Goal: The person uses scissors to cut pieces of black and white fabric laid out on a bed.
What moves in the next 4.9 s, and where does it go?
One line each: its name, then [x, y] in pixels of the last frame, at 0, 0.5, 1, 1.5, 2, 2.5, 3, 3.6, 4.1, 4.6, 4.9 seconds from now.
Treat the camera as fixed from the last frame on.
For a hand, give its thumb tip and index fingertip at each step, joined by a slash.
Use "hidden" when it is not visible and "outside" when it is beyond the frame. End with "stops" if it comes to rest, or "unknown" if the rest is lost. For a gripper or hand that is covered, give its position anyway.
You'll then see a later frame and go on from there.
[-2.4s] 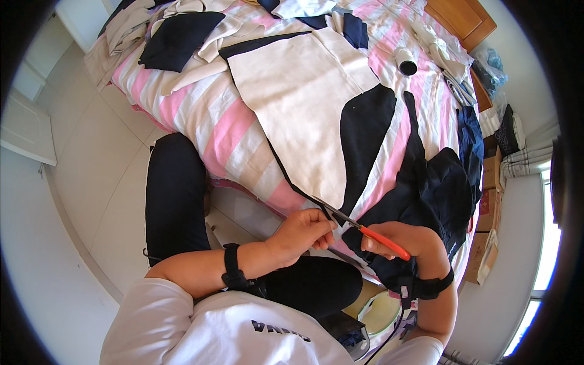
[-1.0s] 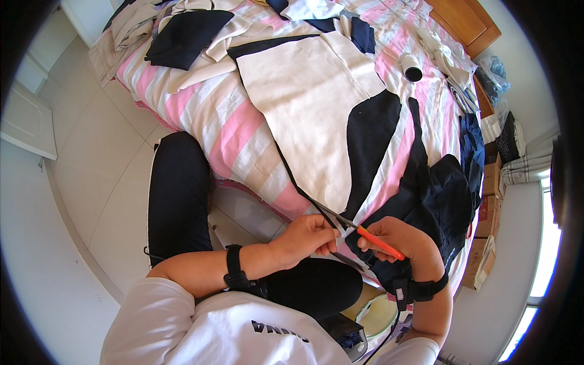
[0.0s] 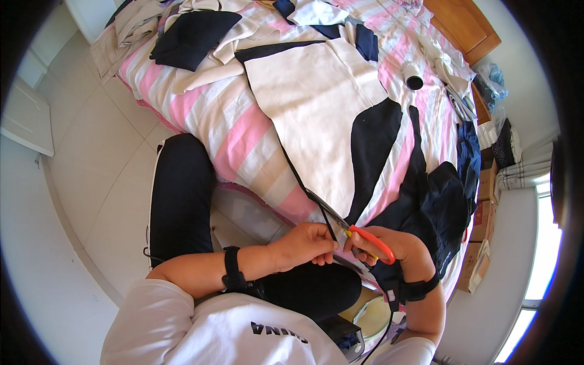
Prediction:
scissors with orange and yellow handles: [349, 227] [347, 227] [341, 234] [331, 246] [331, 257] [334, 246] [330, 232] [326, 220] [325, 223] [422, 274] [421, 343]
thin black fabric strip: [328, 224] [328, 224] [324, 228] [311, 228] [296, 228] [294, 227] [294, 228] [295, 228] [290, 238] hidden hidden
left hand: [336, 244]/[332, 250] [338, 246]/[334, 251] [333, 253]/[330, 257] [316, 258]/[311, 261] [289, 253]/[287, 253] [289, 251]/[282, 252] [285, 256]/[282, 257] [286, 258]/[281, 260] [283, 263]/[281, 264] [302, 293]/[299, 287] [365, 339]/[366, 335]
right hand: [350, 233]/[350, 254] [348, 236]/[349, 257] [338, 248]/[340, 261] [327, 255]/[331, 270] [331, 267]/[323, 283] [335, 250]/[326, 274] [332, 236]/[322, 260] [329, 225]/[321, 254] [321, 234]/[325, 257] [397, 279]/[397, 286] [405, 342]/[397, 349]

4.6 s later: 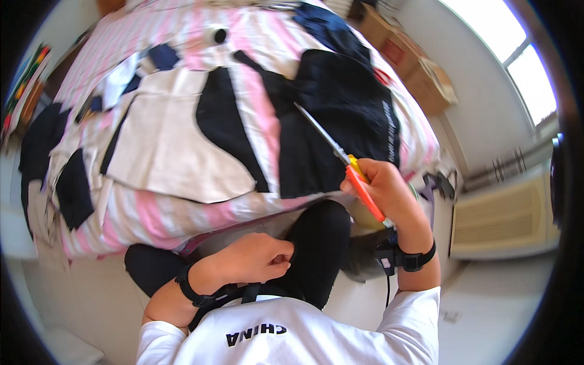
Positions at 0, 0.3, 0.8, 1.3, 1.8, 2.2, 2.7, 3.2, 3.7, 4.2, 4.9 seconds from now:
scissors with orange and yellow handles: [348, 162] [442, 201] [449, 219] [391, 174] [326, 118] [312, 113] stops
cream fabric piece: [169, 141] [169, 141] [169, 141] [169, 141] [169, 141] [169, 141] [189, 144] [182, 137] [197, 136] [176, 128] [176, 128]
black fabric piece: [222, 119] [222, 119] [222, 119] [222, 119] [222, 119] [222, 119] [244, 127] [239, 119] [254, 117] [228, 102] [233, 108]
left hand: [285, 266]/[281, 264] [386, 244]/[383, 241] [409, 201]/[406, 197] [328, 198]/[327, 195] [135, 177]/[137, 173] [125, 136]/[121, 131] [155, 86]/[150, 94] [153, 77]/[152, 78] [165, 75]/[162, 74] [154, 158]/[154, 144] [142, 185]/[138, 173]
right hand: [339, 185]/[352, 186] [425, 212]/[428, 222] [432, 224]/[429, 231] [378, 184]/[390, 187] [334, 134]/[347, 126] [267, 103]/[279, 97] [236, 75]/[245, 79] [239, 68]/[242, 67] [252, 68]/[263, 60] [244, 148]/[244, 137] [282, 171]/[288, 154]

